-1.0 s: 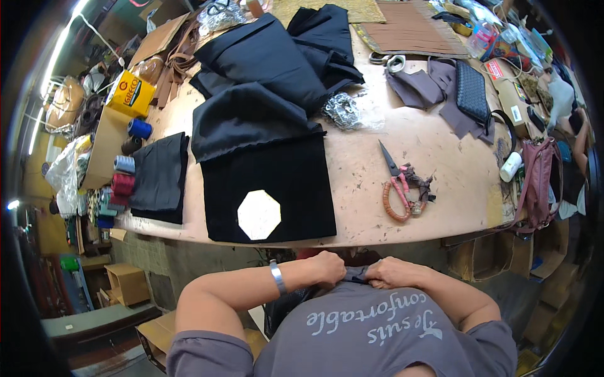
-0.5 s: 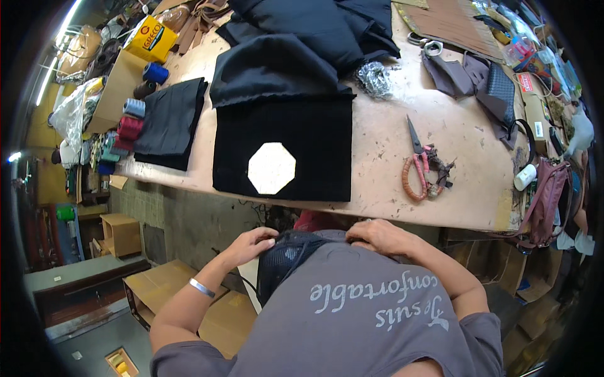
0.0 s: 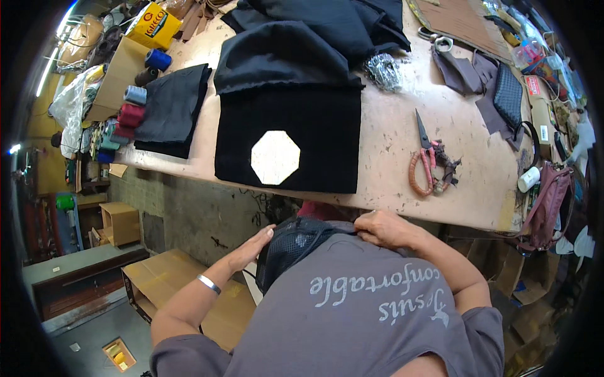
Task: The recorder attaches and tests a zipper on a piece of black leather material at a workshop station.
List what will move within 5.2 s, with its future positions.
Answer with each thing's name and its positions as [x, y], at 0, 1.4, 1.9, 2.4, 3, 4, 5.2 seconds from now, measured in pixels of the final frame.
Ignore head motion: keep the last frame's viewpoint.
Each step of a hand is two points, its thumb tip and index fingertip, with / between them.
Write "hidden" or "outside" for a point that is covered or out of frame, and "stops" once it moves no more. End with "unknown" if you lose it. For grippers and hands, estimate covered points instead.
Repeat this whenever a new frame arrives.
left hand: [272, 229]/[274, 226] [294, 221]/[294, 214] [266, 263]/[271, 257] [281, 283]/[290, 275] [273, 256]/[276, 250] [260, 246]/[269, 236] [270, 247]/[272, 239]
right hand: [361, 235]/[361, 231] [346, 242]/[333, 235] [316, 230]/[315, 223] [294, 228]/[290, 224] [296, 222]/[290, 218] [306, 256]/[305, 248] [309, 255]/[288, 242]

